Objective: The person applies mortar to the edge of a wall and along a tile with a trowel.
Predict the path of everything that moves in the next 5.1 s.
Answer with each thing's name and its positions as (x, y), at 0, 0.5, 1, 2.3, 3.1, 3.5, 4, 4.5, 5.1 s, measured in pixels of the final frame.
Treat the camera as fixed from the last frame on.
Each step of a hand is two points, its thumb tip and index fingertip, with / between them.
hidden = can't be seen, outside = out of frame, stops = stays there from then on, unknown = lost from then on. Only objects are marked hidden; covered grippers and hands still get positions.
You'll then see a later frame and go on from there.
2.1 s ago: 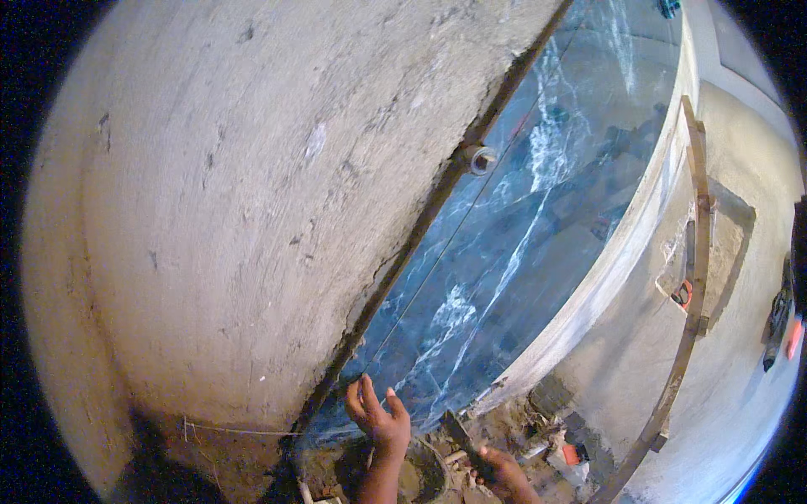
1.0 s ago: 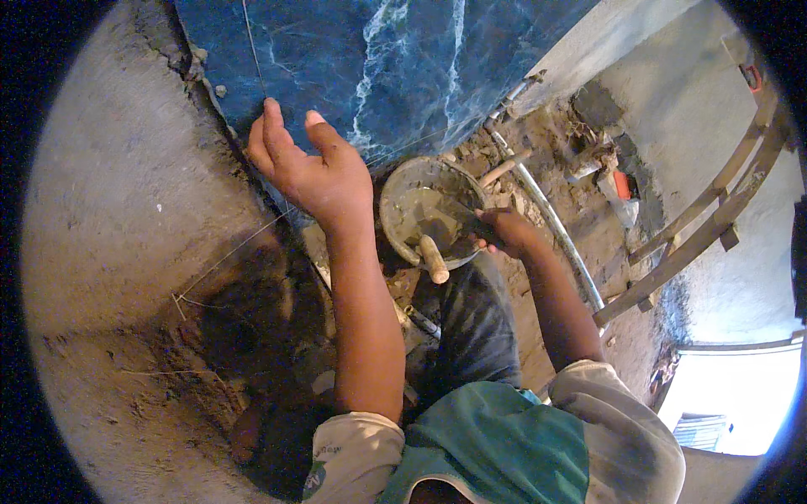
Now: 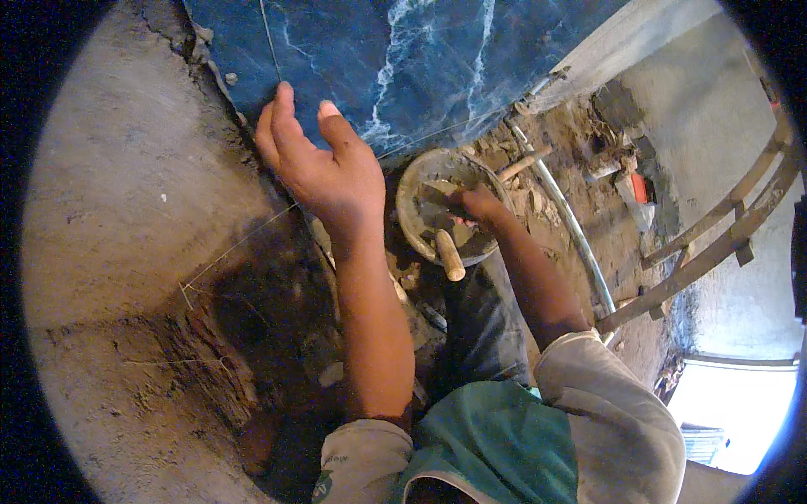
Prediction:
narrow trowel with dark green handle: (448, 204) (502, 208) (498, 215) (449, 209) (452, 203) (461, 213) (570, 23) outside outside
left hand: (324, 106)/(286, 88) (324, 103)/(288, 86) (328, 101)/(291, 85) (319, 103)/(283, 88) (324, 101)/(288, 85) (339, 107)/(305, 90) (351, 94)/(322, 84) (356, 84)/(330, 82) (354, 84)/(325, 82)
right hand: (450, 199)/(448, 205) (506, 206)/(512, 216) (500, 217)/(507, 217) (445, 209)/(454, 219) (450, 197)/(453, 208) (475, 202)/(468, 209) (607, 135)/(584, 40) (435, 45)/outside (412, 43)/outside

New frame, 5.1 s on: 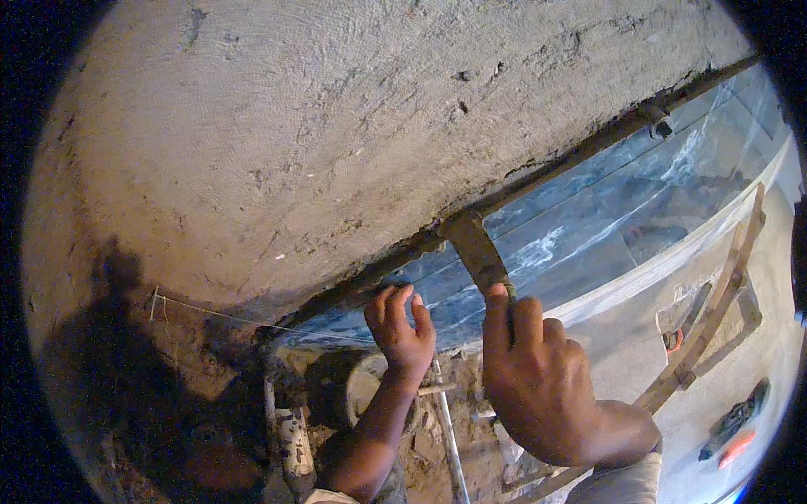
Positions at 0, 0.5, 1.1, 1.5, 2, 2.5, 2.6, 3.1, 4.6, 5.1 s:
narrow trowel with dark green handle: (489, 275) (470, 296) (470, 282) (497, 275) (482, 273) (487, 239) (501, 231) (489, 236) (546, 214) (566, 200)
right hand: (520, 343)/(515, 293) (506, 362)/(497, 311) (496, 349)/(493, 300) (521, 344)/(520, 298) (537, 302)/(518, 275) (540, 251)/(521, 239) (560, 239)/(540, 229) (551, 237)/(537, 215) (617, 222)/(596, 196) (620, 209)/(603, 185)

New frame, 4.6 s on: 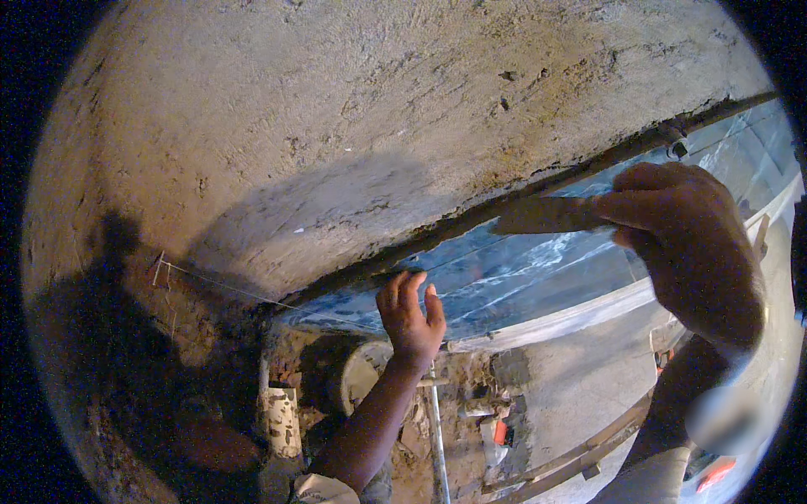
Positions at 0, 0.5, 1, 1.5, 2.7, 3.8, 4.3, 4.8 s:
narrow trowel with dark green handle: (570, 214) (590, 204) (602, 198) (521, 397) (367, 378) (368, 398) (367, 390) (379, 393)
left hand: (431, 289)/(423, 273) (433, 289)/(424, 272) (436, 294)/(423, 273) (422, 296)/(411, 273) (407, 277)/(400, 252) (415, 287)/(405, 255) (412, 284)/(400, 252) (410, 284)/(396, 251)
right hand: (634, 229)/(617, 202) (637, 217)/(624, 193) (658, 218)/(651, 204) (536, 413)/(532, 399) (365, 379)/(365, 388) (380, 393)/(372, 390) (377, 389)/(374, 384) (389, 391)/(381, 389)

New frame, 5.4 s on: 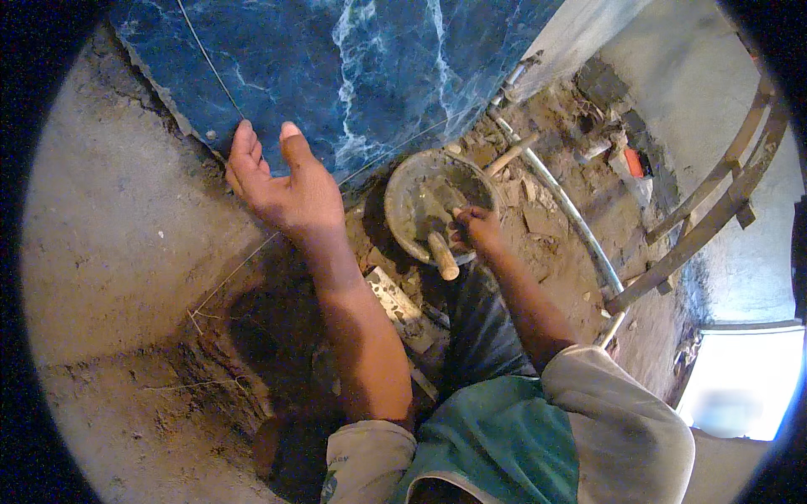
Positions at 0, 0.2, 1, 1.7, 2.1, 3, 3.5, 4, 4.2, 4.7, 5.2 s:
narrow trowel with dark green handle: (454, 213) (448, 213) (424, 207) (530, 91) hidden hidden hidden hidden hidden hidden hidden
left hand: (286, 128)/(244, 126) (277, 132)/(236, 131) (279, 133)/(238, 133) (305, 128)/(275, 125) (306, 116)/(281, 119) stops
right hand: (454, 209)/(453, 216) (443, 213)/(448, 220) (423, 210)/(429, 212) (581, 122)/(547, 98) unknown

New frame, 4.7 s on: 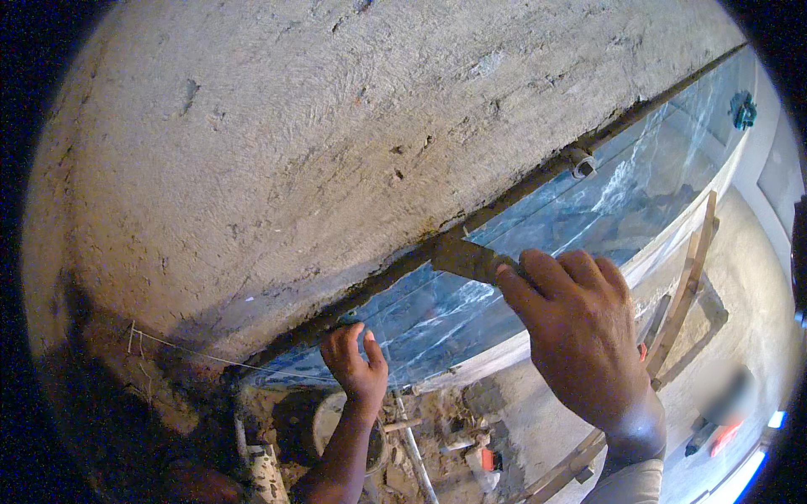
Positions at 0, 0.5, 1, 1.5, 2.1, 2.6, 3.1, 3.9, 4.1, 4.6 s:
narrow trowel with dark green handle: (485, 265) (551, 221) (562, 238) (535, 248) (535, 233) (598, 202) (565, 217) (583, 206) (552, 225) (512, 253)
right hand: (541, 307)/(519, 280) (607, 241)/(585, 219) (582, 295)/(582, 257) (553, 312)/(551, 270) (590, 278)/(561, 248) (648, 233)/(626, 205) (592, 282)/(587, 234) (616, 256)/(609, 225) (587, 278)/(577, 242) (547, 311)/(539, 271)

